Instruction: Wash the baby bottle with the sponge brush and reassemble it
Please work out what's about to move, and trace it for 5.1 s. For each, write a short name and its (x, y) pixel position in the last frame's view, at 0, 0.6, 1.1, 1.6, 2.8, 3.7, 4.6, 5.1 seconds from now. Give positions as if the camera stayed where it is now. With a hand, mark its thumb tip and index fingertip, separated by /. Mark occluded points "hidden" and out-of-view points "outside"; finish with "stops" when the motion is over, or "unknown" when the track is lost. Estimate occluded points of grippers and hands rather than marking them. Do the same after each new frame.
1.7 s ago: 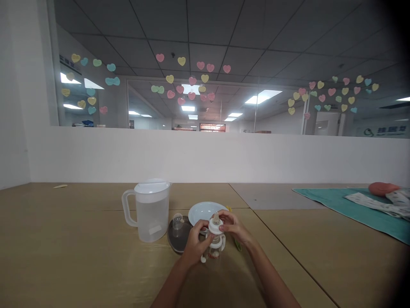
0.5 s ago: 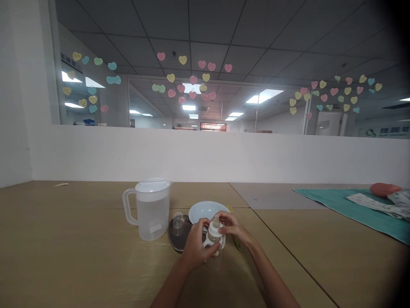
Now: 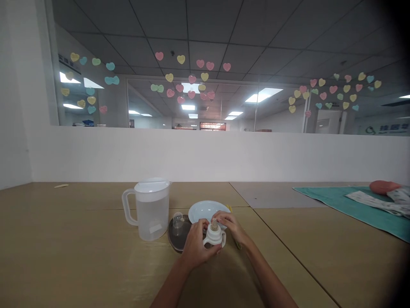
clear dome bottle cap: (178, 223) (178, 223) (178, 223) (178, 223) (180, 223) (210, 222) stops
left hand: (219, 246)/(211, 225) (217, 242)/(214, 222) (214, 243)/(211, 219) (211, 243)/(209, 219) (181, 227)/(182, 216) (205, 232)/(205, 219) stops
right hand: (218, 217)/(215, 225) (215, 230)/(219, 240) (218, 224)/(215, 217) (207, 228)/(210, 219) (203, 231)/(212, 225) (212, 233)/(214, 214) stops

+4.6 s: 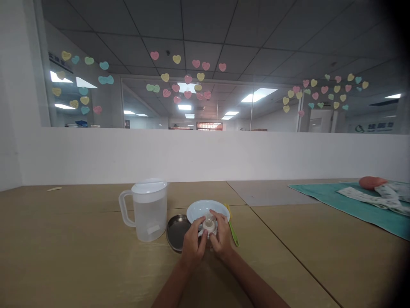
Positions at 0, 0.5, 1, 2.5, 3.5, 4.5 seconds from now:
clear dome bottle cap: (209, 222) (209, 221) (209, 221) (231, 209) hidden hidden
left hand: (205, 232)/(205, 219) (205, 233)/(206, 220) (190, 223)/(183, 210) (214, 240)/(209, 216) (214, 239)/(205, 214) (214, 240)/(204, 213)
right hand: (212, 232)/(210, 212) (211, 232)/(210, 213) (210, 233)/(212, 211) (228, 210)/(233, 202) (217, 211)/(212, 209) (213, 225)/(208, 210)

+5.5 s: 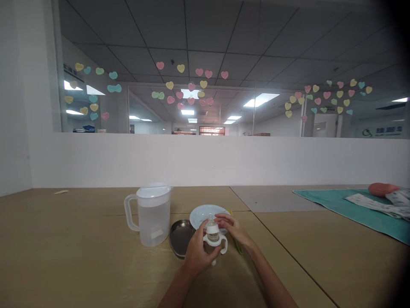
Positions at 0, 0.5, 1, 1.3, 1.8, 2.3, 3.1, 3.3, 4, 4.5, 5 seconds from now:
white screw collar ring: (213, 228) (215, 224) (234, 204) (232, 209) (224, 218) (225, 215) (226, 215) (227, 214) (215, 221) stops
silicone nipple with straw: (213, 220) (216, 216) (239, 202) (237, 207) (225, 218) (228, 211) (229, 216) hidden hidden hidden hidden
left hand: (217, 247)/(209, 220) (217, 246)/(208, 220) (217, 246)/(208, 221) (217, 245)/(209, 220) (217, 246)/(209, 221) (217, 246)/(209, 221) (218, 246)/(209, 221) (218, 246)/(208, 219) (214, 243)/(204, 218) (164, 214)/(138, 213) (135, 217)/(134, 217)
right hand: (220, 221)/(216, 216) (218, 225)/(217, 216) (237, 208)/(238, 205) (233, 210)/(236, 209) (222, 221)/(226, 217) (223, 216)/(224, 211) (227, 219)/(225, 214) (228, 219)/(221, 213) (226, 223)/(216, 212) (226, 222)/(223, 217) (225, 220)/(224, 217)

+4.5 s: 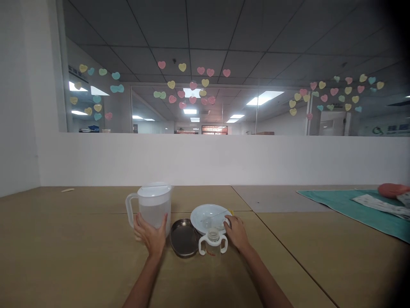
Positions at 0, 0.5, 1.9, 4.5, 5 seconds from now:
translucent lidded pitcher: (154, 214) (155, 214) (178, 226) (153, 219) (153, 219)
left hand: (165, 213)/(139, 211) (136, 215)/(136, 215) (159, 210)/(159, 203) (209, 228)/(211, 226) (207, 223)/(209, 217)
right hand: (226, 222)/(224, 217) (226, 220)/(225, 216) (226, 220)/(224, 219) (238, 230)/(236, 228) (239, 231)/(236, 229)

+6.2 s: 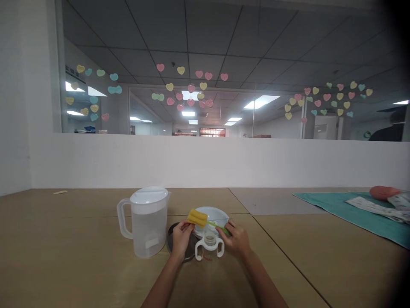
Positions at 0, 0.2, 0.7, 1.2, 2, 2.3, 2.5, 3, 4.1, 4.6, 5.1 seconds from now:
silicone nipple with straw: (186, 225) (187, 224) (187, 222) (184, 214) (178, 209) (183, 216) (181, 226) hidden hidden hidden hidden
clear dome bottle cap: (203, 226) (203, 226) (203, 226) (203, 226) (203, 226) (203, 226) (203, 226) hidden (189, 220) (191, 229) (182, 226)
yellow sponge brush with green handle: (207, 222) (207, 219) (207, 220) (207, 222) (211, 219) (217, 210) (217, 215) (213, 223) (210, 220) (206, 229) (218, 210)
left hand: (195, 222)/(194, 222) (195, 221)/(193, 220) (192, 219)/(192, 220) (187, 218)/(185, 216) (181, 213)/(179, 212) (186, 217)/(183, 216) (185, 225)/(184, 226) (189, 227)/(191, 227) (191, 224)/(192, 217) (195, 227)/(197, 225) (182, 228)/(181, 216)
right hand: (219, 226)/(223, 232) (218, 226)/(224, 231) (220, 225)/(225, 230) (219, 224)/(222, 228) (222, 221)/(225, 224) (230, 219)/(228, 217) (228, 220)/(226, 220) (222, 224)/(222, 228) (225, 216)/(228, 227) (221, 223)/(225, 230) (233, 213)/(234, 220)

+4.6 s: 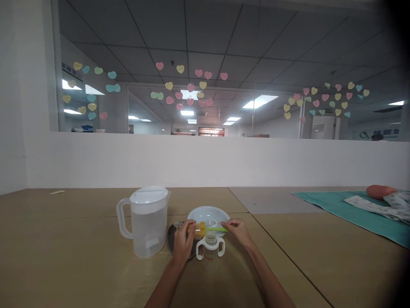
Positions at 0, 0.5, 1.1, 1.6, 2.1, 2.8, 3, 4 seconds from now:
clear dome bottle cap: (192, 228) (182, 225) (181, 227) (181, 229) (181, 229) (181, 229) (181, 229) hidden
yellow sponge brush with green handle: (207, 228) (219, 209) (217, 209) (225, 215) (222, 228) (219, 226) (219, 226) (220, 218)
left hand: (196, 226)/(197, 224) (182, 228)/(181, 216) (184, 235)/(184, 221) (194, 228)/(198, 224) (203, 234)/(207, 235) (208, 238)/(210, 235) (208, 234)/(211, 234) (198, 225)/(196, 223)
right hand: (222, 222)/(225, 230) (234, 212)/(234, 219) (234, 212)/(233, 218) (244, 209)/(247, 225) (234, 213)/(241, 228) (236, 211)/(239, 227) (237, 212)/(240, 227) (241, 211)/(242, 223)

